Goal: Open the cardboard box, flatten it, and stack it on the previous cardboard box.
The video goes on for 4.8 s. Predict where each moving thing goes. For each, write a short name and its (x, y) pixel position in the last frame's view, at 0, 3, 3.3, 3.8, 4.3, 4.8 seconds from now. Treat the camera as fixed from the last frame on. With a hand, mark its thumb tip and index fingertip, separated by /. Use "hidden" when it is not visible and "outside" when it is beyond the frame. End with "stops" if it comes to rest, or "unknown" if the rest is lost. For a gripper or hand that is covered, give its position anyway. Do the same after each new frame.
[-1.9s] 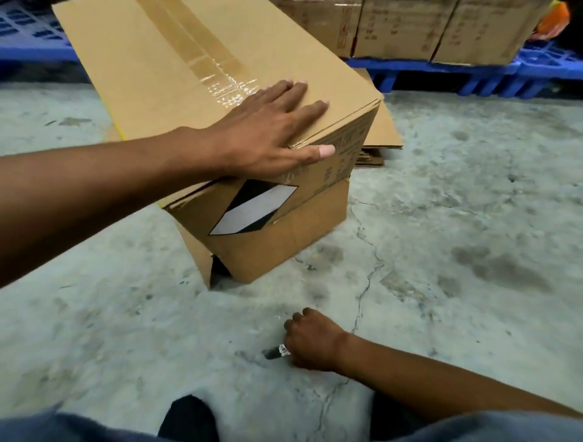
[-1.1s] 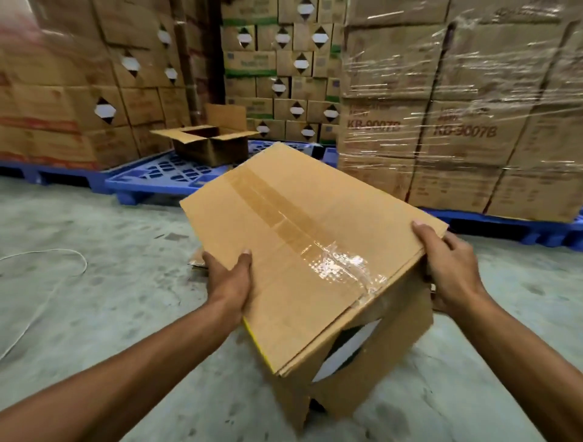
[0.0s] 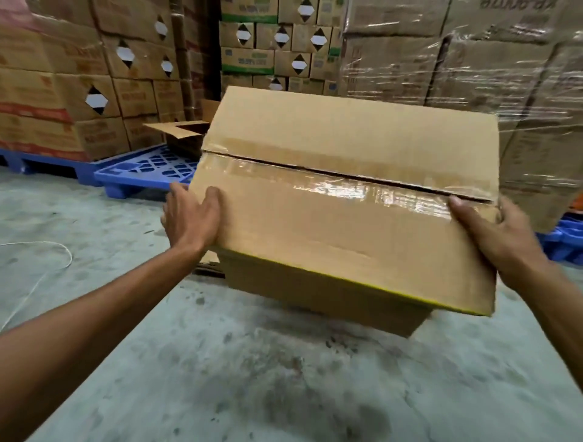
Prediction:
cardboard box with yellow stripe: (346, 210) (324, 287) (332, 266) (332, 238) (381, 167) (334, 290)
left hand: (212, 183)/(193, 190) (258, 236)/(253, 228) (239, 201)/(244, 162) (238, 194)/(234, 191) (208, 107)/(202, 95) (229, 276)/(238, 274)
right hand: (450, 193)/(458, 190) (374, 330)/(369, 295) (375, 297)/(369, 261) (411, 262)/(427, 194) (559, 144)/(539, 129) (429, 326)/(420, 315)

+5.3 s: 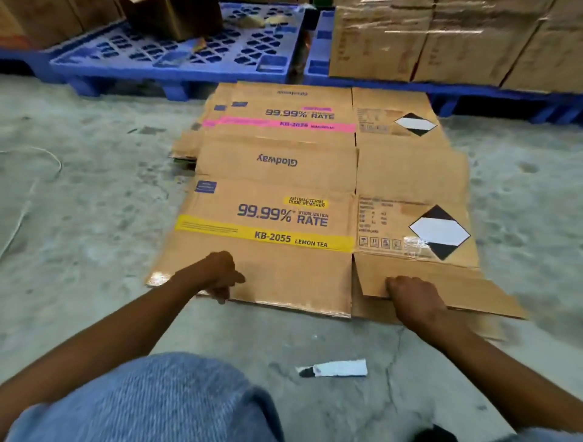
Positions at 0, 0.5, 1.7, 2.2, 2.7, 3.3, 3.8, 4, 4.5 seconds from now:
cardboard box with yellow stripe: (323, 228) (316, 266) (317, 256) (315, 261) (311, 262) (323, 263) (318, 265) (317, 264) (307, 222)
left hand: (241, 279)/(226, 291) (283, 301)/(276, 280) (234, 246)/(220, 224) (226, 246)/(211, 226) (374, 269)/(359, 243) (342, 297)/(344, 271) (275, 362)/(302, 307) (258, 355)/(298, 303) (264, 237)/(284, 230)
right hand: (399, 299)/(390, 289) (407, 338)/(394, 321) (276, 266)/(282, 234) (274, 268)/(279, 235) (402, 279)/(403, 253) (387, 296)/(385, 266) (381, 358)/(357, 315) (390, 359)/(360, 317) (408, 258)/(364, 255)

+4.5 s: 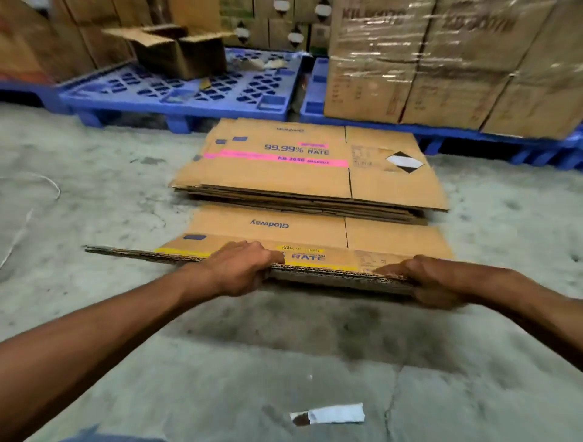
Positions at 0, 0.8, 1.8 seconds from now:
cardboard box with yellow stripe: (305, 253) (346, 14) (317, 155)
left hand: (262, 267)/(282, 261) outside (295, 197)/(285, 171)
right hand: (404, 290)/(361, 287) outside (342, 203)/(350, 178)

